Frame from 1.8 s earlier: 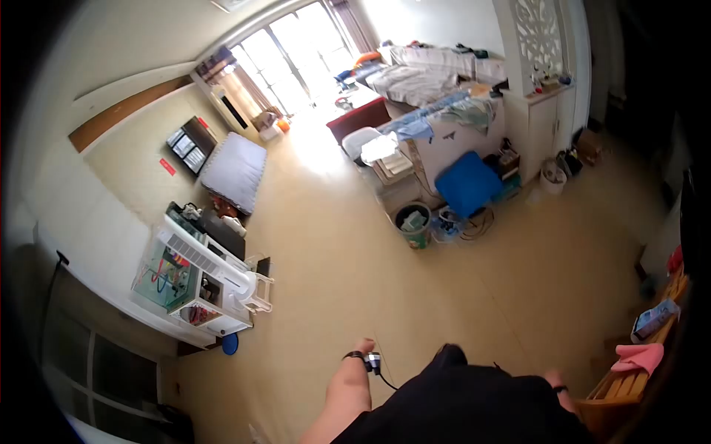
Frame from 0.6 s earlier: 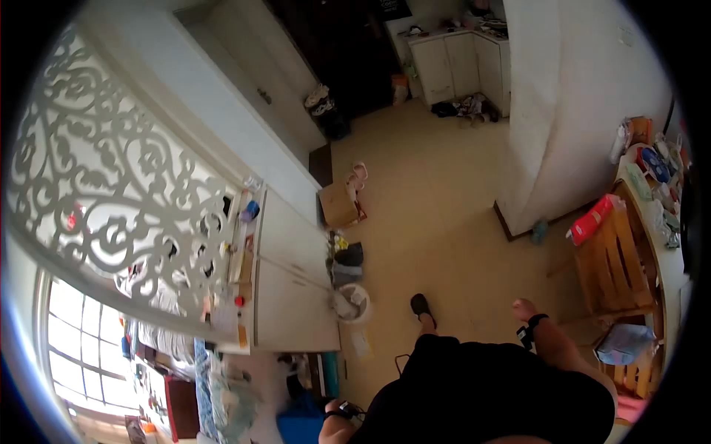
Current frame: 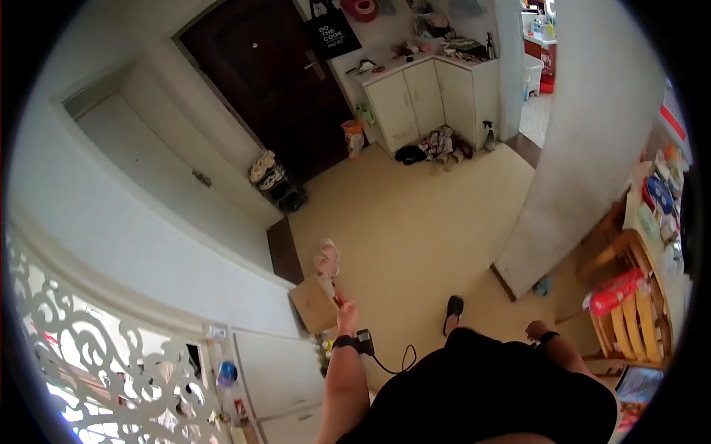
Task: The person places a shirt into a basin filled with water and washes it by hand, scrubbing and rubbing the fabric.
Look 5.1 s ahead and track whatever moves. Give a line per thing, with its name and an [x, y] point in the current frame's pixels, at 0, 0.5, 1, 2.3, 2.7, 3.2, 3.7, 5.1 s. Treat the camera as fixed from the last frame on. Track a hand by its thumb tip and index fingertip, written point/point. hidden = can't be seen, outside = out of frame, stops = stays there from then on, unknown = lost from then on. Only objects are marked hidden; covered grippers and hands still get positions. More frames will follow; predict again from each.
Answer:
left hand: [354, 304]/[355, 305] [343, 297]/[341, 298] [395, 124]/[394, 126] [521, 95]/[523, 101] [542, 94]/[539, 95] [556, 74]/[556, 74] [565, 69]/[565, 74] [577, 65]/[578, 68]
right hand: [529, 334]/[530, 331] [489, 207]/[491, 208] [510, 182]/[511, 187] [561, 118]/[563, 121] [578, 103]/[579, 106] [579, 85]/[577, 86] [585, 80]/[584, 83] [590, 74]/[592, 77]

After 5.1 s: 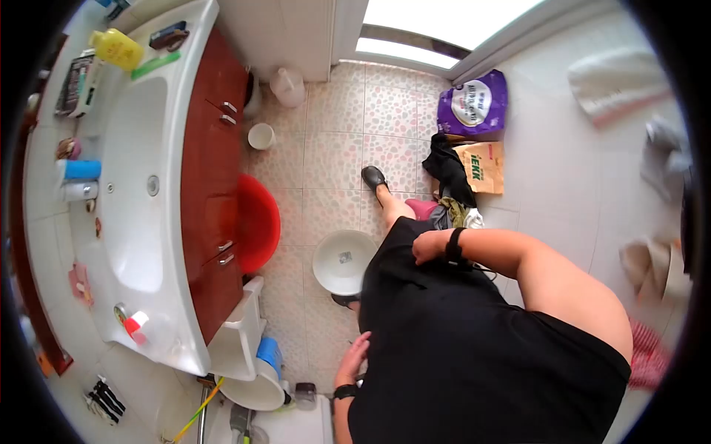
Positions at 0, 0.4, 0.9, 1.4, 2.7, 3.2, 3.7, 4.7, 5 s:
left hand: [369, 338]/[372, 329] [411, 276]/[407, 268] [414, 267]/[411, 262] [394, 295]/[397, 293] [458, 341]/[465, 338] [454, 349]/[467, 347] [290, 358]/[296, 358] [265, 247]/[267, 247] [278, 232]/[281, 230]
right hand: [419, 262]/[422, 257] [446, 200]/[448, 201] [443, 188]/[445, 187] [419, 210]/[428, 206] [519, 137]/[525, 142] [636, 141]/[633, 135] [457, 90]/[445, 82] [358, 174]/[360, 169] [365, 175]/[366, 171]

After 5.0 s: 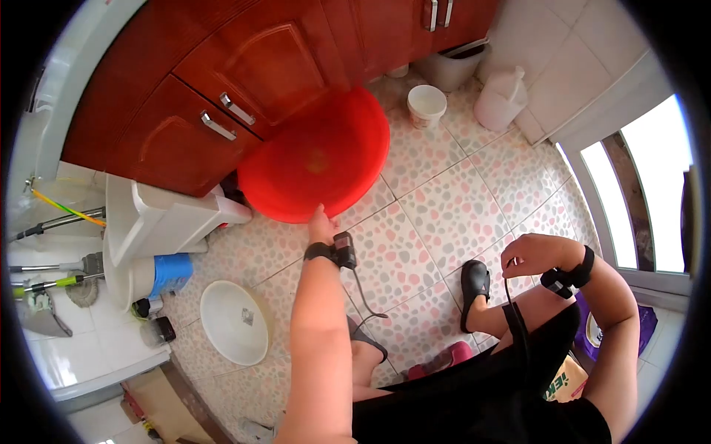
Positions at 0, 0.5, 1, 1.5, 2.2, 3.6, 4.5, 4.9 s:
large red plastic basin: [317, 158] [343, 193] [367, 229] [371, 251] stops
grey shirt with black bird print: [272, 430] [272, 430] [272, 430] [272, 430] [272, 430] outside [180, 409] [387, 402]
left hand: [319, 200]/[323, 203] [365, 249]/[371, 249] [417, 290]/[407, 292] [375, 263]/[375, 267] [220, 435]/[220, 427] outside unknown
right hand: [507, 273]/[509, 269] [527, 289]/[523, 281] [535, 319]/[530, 309] [534, 333]/[528, 324] [531, 328]/[528, 322] [533, 270]/[527, 258] outside [503, 417]/[490, 394]

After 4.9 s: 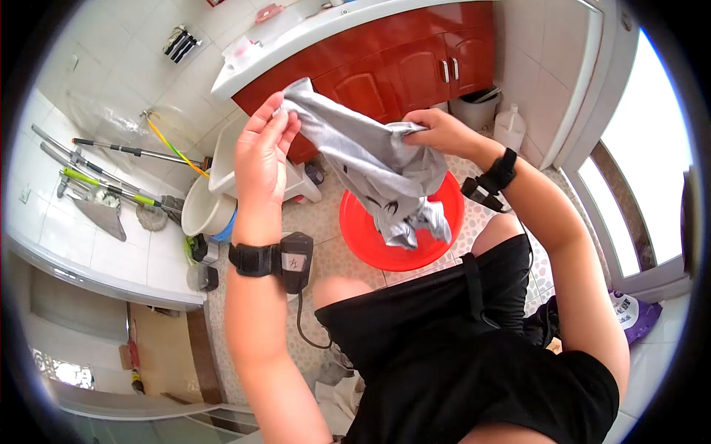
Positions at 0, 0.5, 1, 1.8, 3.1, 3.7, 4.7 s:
grey shirt with black bird print: [378, 164] [382, 161] [355, 162] [360, 177] [373, 170] [388, 184] [398, 205]
left hand: [282, 110]/[280, 95] [266, 158]/[262, 156] [242, 140]/[241, 130] [241, 139]/[240, 122] [279, 148]/[293, 146] [328, 188]/[334, 191] [402, 204]/[396, 185]
right hand: [410, 139]/[403, 131] [467, 69]/[449, 62] [456, 88]/[452, 90] [457, 86]/[450, 82] [469, 116]/[468, 115] [442, 141]/[443, 145] [416, 198]/[406, 187]

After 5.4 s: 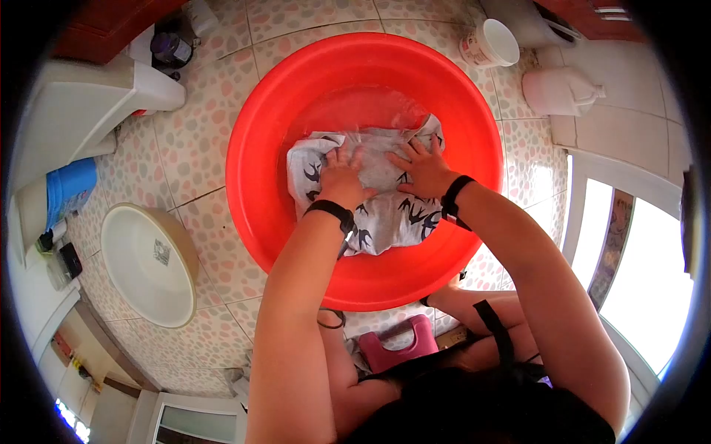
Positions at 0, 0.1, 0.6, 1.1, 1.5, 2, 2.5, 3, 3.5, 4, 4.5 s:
grey shirt with black bird print: [371, 191] [371, 193] [375, 192] [377, 186] [379, 194] [382, 211] [383, 207] [394, 180] [393, 184] [396, 192] [396, 180]
left hand: [372, 191]/[362, 144] [373, 192]/[361, 144] [349, 162]/[342, 138] [357, 151]/[350, 147] [362, 146]/[386, 153] [375, 154]/[385, 159] [362, 152]/[380, 159] [357, 133]/[382, 142] [353, 133]/[378, 136] [379, 156]/[395, 153] [380, 156]/[385, 144]
right hand: [400, 187]/[390, 151] [402, 189]/[392, 152] [413, 148]/[404, 125] [412, 133]/[406, 131] [371, 178]/[385, 180] [381, 160]/[385, 171] [382, 157]/[383, 166] [426, 119]/[424, 128] [443, 117]/[440, 117] [447, 134]/[441, 121] [503, 70]/[493, 66]

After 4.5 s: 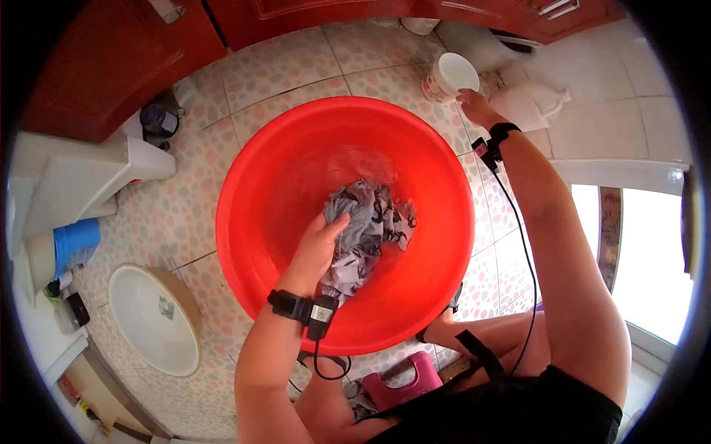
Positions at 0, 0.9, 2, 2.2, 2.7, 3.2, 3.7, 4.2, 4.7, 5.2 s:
grey shirt with black bird print: [364, 231] [359, 228] [348, 230] [352, 243] [343, 255] [360, 259] [361, 256] [359, 255] [357, 254] [354, 259]
small white plastic tub: [451, 79] [467, 138] [463, 151] stops
left hand: [346, 212]/[352, 199] [342, 207]/[346, 192] [323, 207]/[332, 196] [322, 210]/[335, 197] [321, 218]/[337, 220] [337, 207]/[351, 219] [330, 205]/[352, 207] [327, 209]/[345, 216] [323, 204]/[344, 214] [328, 206]/[343, 209]
right hand: [463, 101]/[454, 100] [446, 151]/[447, 150] [353, 244]/[348, 218] [365, 185]/[357, 165] [351, 203]/[343, 209] [334, 216]/[349, 219] [335, 192]/[343, 203] [332, 199]/[340, 211] [337, 206]/[346, 214] [331, 215]/[339, 223]

